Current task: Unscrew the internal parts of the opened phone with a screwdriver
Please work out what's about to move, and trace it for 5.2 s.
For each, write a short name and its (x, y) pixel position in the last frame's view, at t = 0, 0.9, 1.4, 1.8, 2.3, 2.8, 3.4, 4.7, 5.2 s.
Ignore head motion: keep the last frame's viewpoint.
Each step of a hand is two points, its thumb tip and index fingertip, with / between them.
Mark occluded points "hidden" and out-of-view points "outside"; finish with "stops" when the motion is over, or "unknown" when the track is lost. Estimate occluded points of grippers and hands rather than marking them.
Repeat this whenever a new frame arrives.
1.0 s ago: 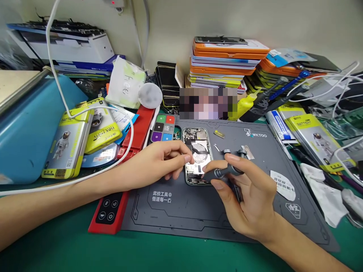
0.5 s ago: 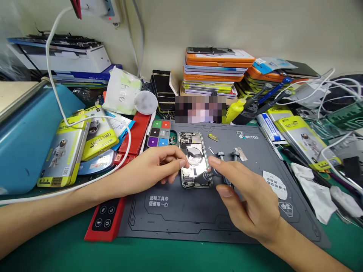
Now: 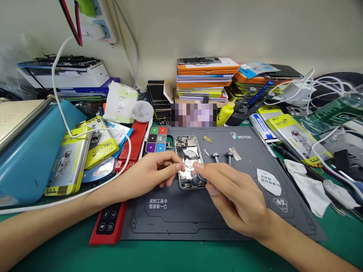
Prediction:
opened phone with exposed internals: (189, 161) (190, 161) (191, 163) (190, 161) (182, 168) (179, 169) (181, 167) (193, 184) (192, 185)
gray precision screwdriver: (200, 179) (199, 177) (229, 146) (221, 154) (223, 155) (228, 161) (255, 158) (221, 173) (213, 173)
left hand: (185, 165)/(183, 173) (184, 170)/(180, 180) (188, 192)/(190, 180) (187, 192)/(189, 182) (193, 204)/(172, 188) (184, 194)/(180, 170) (172, 190)/(187, 176) (197, 200)/(196, 173) (197, 198)/(194, 173)
right hand: (212, 182)/(194, 168) (197, 184)/(197, 164) (227, 149)/(239, 122) (220, 161)/(230, 131) (219, 163)/(232, 132) (221, 168)/(240, 137) (240, 166)/(284, 134) (214, 180)/(225, 157) (209, 182)/(215, 160)

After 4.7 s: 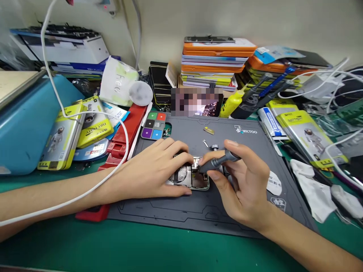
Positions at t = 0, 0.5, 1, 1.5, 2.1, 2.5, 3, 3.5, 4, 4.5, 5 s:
gray precision screwdriver: (217, 162) (209, 163) (209, 162) (203, 165) (211, 163) (225, 159) (219, 162) (218, 162) (215, 167) (218, 162) (220, 166)
left hand: (190, 189)/(191, 163) (190, 187)/(190, 162) (190, 187)/(191, 162) (190, 189)/(189, 162) (190, 171)/(187, 170) (192, 172)/(189, 172) (188, 165)/(189, 169) (187, 164)/(186, 171) (189, 168)/(186, 173) (192, 171)/(189, 172) (193, 176)/(194, 177)
right hand: (209, 170)/(225, 143) (205, 173)/(213, 146) (203, 172)/(213, 145) (199, 172)/(203, 147) (205, 172)/(220, 144) (214, 170)/(234, 138) (215, 171)/(225, 143) (214, 172)/(224, 144) (216, 177)/(221, 151) (211, 172)/(227, 143) (213, 172)/(229, 146)

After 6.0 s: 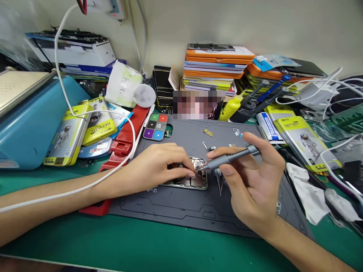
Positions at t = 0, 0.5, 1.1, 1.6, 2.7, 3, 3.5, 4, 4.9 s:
left hand: (194, 172)/(193, 173) (194, 172)/(197, 175) (195, 173)/(198, 174) (194, 168)/(195, 171) (196, 170)/(194, 171) (196, 169)/(194, 170) (196, 170)/(194, 171) (195, 171)/(195, 172) (189, 154)/(189, 159)
right hand: (222, 164)/(245, 135) (226, 162)/(247, 133) (233, 157)/(249, 130) (229, 159)/(250, 136) (236, 156)/(254, 132) (235, 156)/(252, 132) (232, 156)/(249, 133) (232, 155)/(246, 131) (219, 165)/(242, 134)

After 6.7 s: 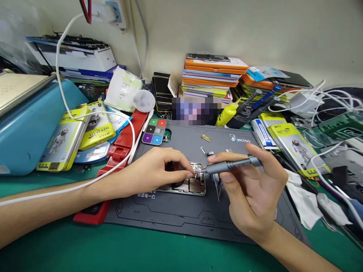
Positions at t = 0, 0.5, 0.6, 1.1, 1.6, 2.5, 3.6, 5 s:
gray precision screwdriver: (229, 165) (236, 167) (235, 168) (235, 162) (235, 160) (235, 158) (228, 158) (234, 160)
right hand: (222, 171)/(247, 145) (223, 173)/(256, 151) (224, 173)/(256, 150) (228, 169)/(259, 144) (234, 165)/(259, 139) (238, 159)/(255, 132) (232, 159)/(243, 133) (234, 164)/(260, 145)

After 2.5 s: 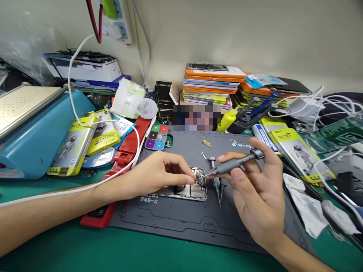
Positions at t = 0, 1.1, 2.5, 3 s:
right hand: (236, 165)/(251, 139) (230, 165)/(240, 140) (233, 170)/(256, 152) (234, 163)/(247, 144)

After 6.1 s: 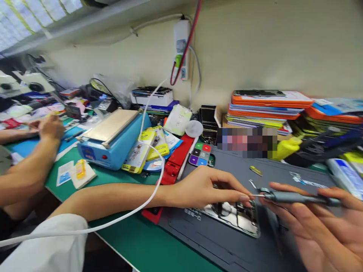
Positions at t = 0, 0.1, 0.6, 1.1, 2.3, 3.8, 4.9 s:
gray precision screwdriver: (295, 198) (293, 199) (295, 202) (304, 208) (329, 228) (272, 216) (261, 210)
left hand: (254, 205)/(252, 200) (254, 203)/(251, 202) (252, 205)/(252, 207) (251, 205)/(252, 210) (261, 212)/(257, 216) (244, 181)/(238, 191) (245, 185)/(229, 198)
right hand: (294, 201)/(321, 193) (295, 201)/(321, 193) (300, 203)/(317, 194) (306, 212)/(337, 205) (321, 231)/outside (264, 227)/(282, 206) (275, 221)/(266, 192)

